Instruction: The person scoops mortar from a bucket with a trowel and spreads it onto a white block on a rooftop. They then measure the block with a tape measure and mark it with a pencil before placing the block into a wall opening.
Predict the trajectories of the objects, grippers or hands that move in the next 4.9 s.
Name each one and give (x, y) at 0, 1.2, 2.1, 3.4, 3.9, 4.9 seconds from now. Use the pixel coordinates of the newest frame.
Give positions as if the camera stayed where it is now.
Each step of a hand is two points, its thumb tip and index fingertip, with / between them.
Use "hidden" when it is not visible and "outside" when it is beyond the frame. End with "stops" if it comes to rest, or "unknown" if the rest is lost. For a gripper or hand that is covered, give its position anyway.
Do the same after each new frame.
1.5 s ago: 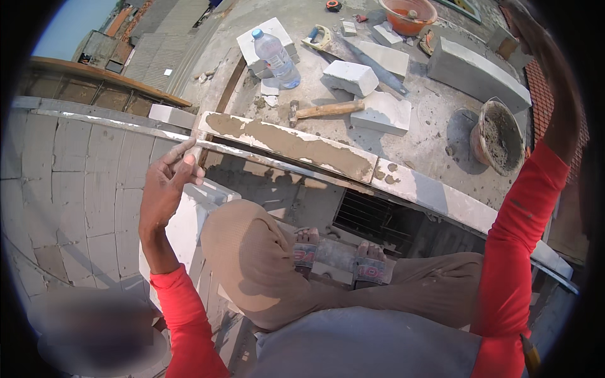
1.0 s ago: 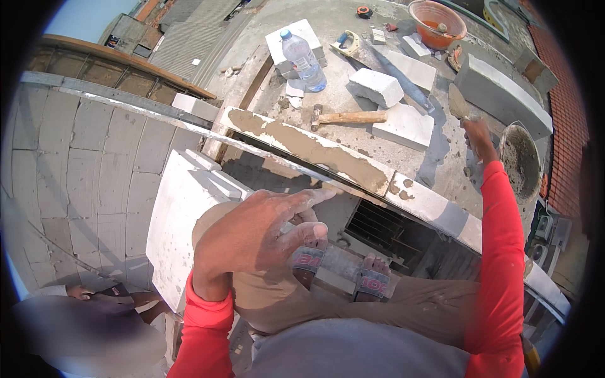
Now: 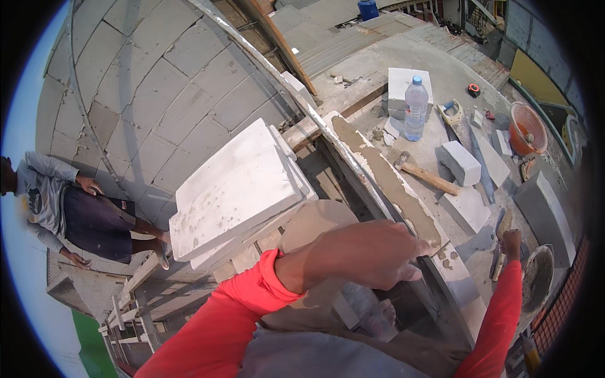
hand saw with yellow and blue handle: (473, 151) (473, 151) (473, 151) (470, 137) (468, 135) (482, 87)
left hand: (412, 276)/(412, 254) (319, 102)/(314, 103) (280, 147)/(278, 131) (442, 161)/(436, 162) (446, 138)/(435, 139) (453, 140)/(440, 143)
right hand: (506, 232)/(504, 237) (520, 270)/(520, 256) (510, 264)/(506, 261) (480, 166)/(491, 165) (481, 174)/(493, 173) (502, 104)/(506, 104)

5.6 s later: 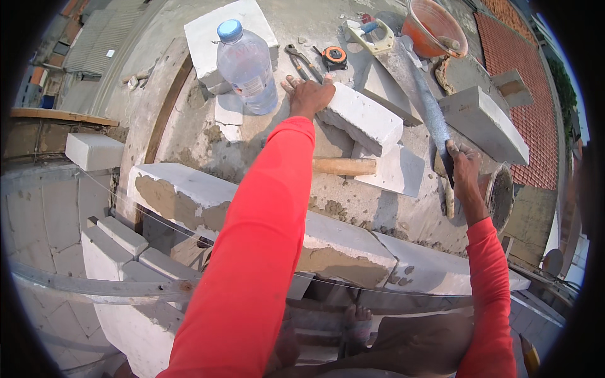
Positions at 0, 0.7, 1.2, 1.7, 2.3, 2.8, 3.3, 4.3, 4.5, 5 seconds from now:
hand saw with yellow and blue handle: (412, 83) (396, 91) stops
black and orange tape measure: (334, 58) (336, 57) (374, 59) (477, 321) outside (439, 306) (346, 262) (319, 283) (315, 285) (326, 263)
left hand: (331, 77)/(305, 84) (339, 58)/(317, 51) (363, 65)/(348, 47) (456, 290)/(482, 259) outside/(216, 329) unknown
right hand: (449, 140)/(446, 155) (507, 296)/(507, 291) (498, 262)/(498, 249) (490, 282)/(457, 237) (426, 305)/(422, 279) (439, 271)/(431, 276) (343, 222)/(354, 230) (324, 236)/(332, 246) (322, 238)/(330, 250) (329, 230)/(344, 240)

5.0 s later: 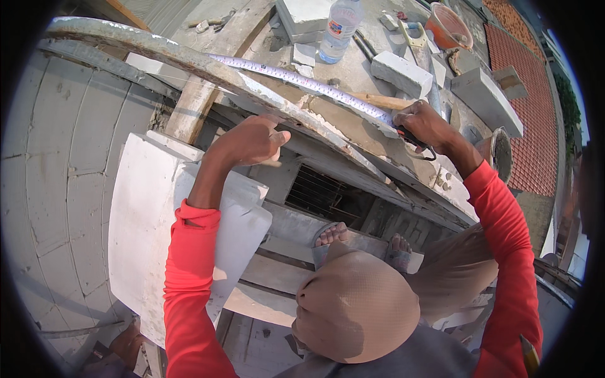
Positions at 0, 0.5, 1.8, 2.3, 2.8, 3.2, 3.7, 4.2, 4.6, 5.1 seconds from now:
black and orange tape measure: (409, 132) (407, 130) (405, 124) (404, 125) (404, 124) (447, 148) (478, 161) (482, 167) (478, 164) (468, 147)
left hand: (288, 134)/(278, 134) (314, 164)/(305, 144) (396, 162)/(371, 135) (393, 160)/(370, 134) (392, 160)/(365, 139) (398, 143)/(365, 129) (407, 57)/(395, 60) (451, 108)/(437, 107) (445, 117)/(437, 109) (452, 136)/(436, 137)
right hand: (400, 124)/(409, 134) (395, 119)/(401, 133) (390, 110)/(397, 123) (388, 110)/(393, 121) (391, 110)/(396, 122) (436, 130)/(436, 144) (464, 163)/(450, 144) (474, 164)/(461, 149) (469, 161)/(457, 148) (465, 131)/(458, 141)

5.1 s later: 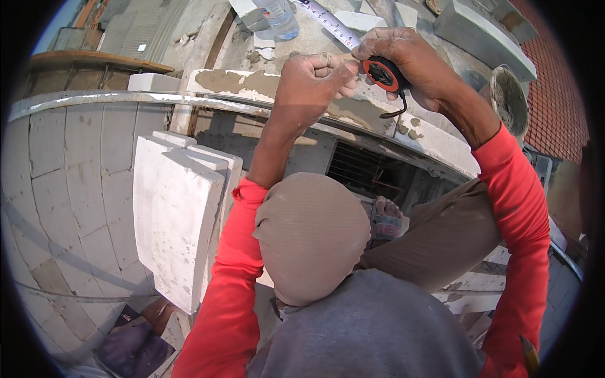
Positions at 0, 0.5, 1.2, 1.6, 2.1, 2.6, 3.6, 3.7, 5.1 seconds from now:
black and orange tape measure: (384, 73) (387, 95) (390, 96) (388, 91) (390, 93) (392, 97) (372, 70) (373, 69) (198, 162)
left hand: (356, 67)/(351, 76) (322, 132)/(323, 141) (324, 81)/(322, 78) (323, 76)/(321, 72) (325, 75)/(324, 71) (323, 76)/(323, 73) (288, 34)/(293, 29) (288, 34)/(296, 31) (158, 156)/(197, 128)
right hand: (365, 55)/(368, 70) (373, 93)/(383, 101) (368, 91)/(380, 98) (366, 81)/(379, 92) (372, 84)/(382, 95) (375, 91)/(383, 100) (344, 44)/(343, 48) (345, 48)/(344, 38) (481, 339)/(470, 316)

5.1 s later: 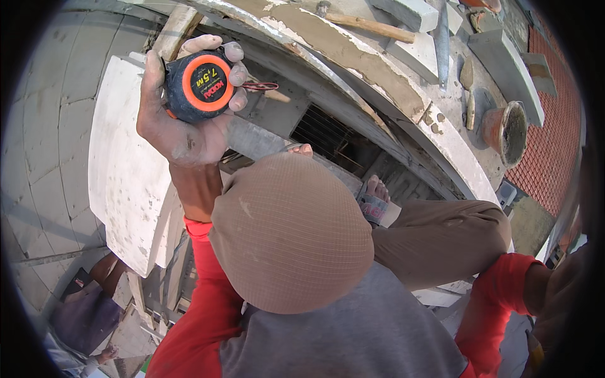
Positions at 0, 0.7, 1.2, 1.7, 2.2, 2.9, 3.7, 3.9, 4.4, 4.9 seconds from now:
black and orange tape measure: (199, 86) (137, 117) (142, 118) (142, 118) (140, 119) (142, 117) (211, 129) (216, 118) (134, 88) (277, 30)
yellow pencil: hidden (351, 122) (348, 92) (351, 97) (353, 105) (365, 131) hidden hidden hidden hidden
left hand: (141, 68)/(213, 38) (98, 115)/(136, 84) (104, 117)/(141, 85) (103, 117)/(141, 84) (102, 118)/(140, 85) (106, 114)/(142, 85) (197, 93)/(237, 96) (197, 74)/(242, 80) unknown
right hand: (522, 337)/(531, 320) (344, 119)/(347, 98) (342, 100)/(346, 81) (347, 106)/(349, 86) (347, 109)/(350, 92) (366, 125)/(362, 113) (566, 224)/(518, 41) unknown

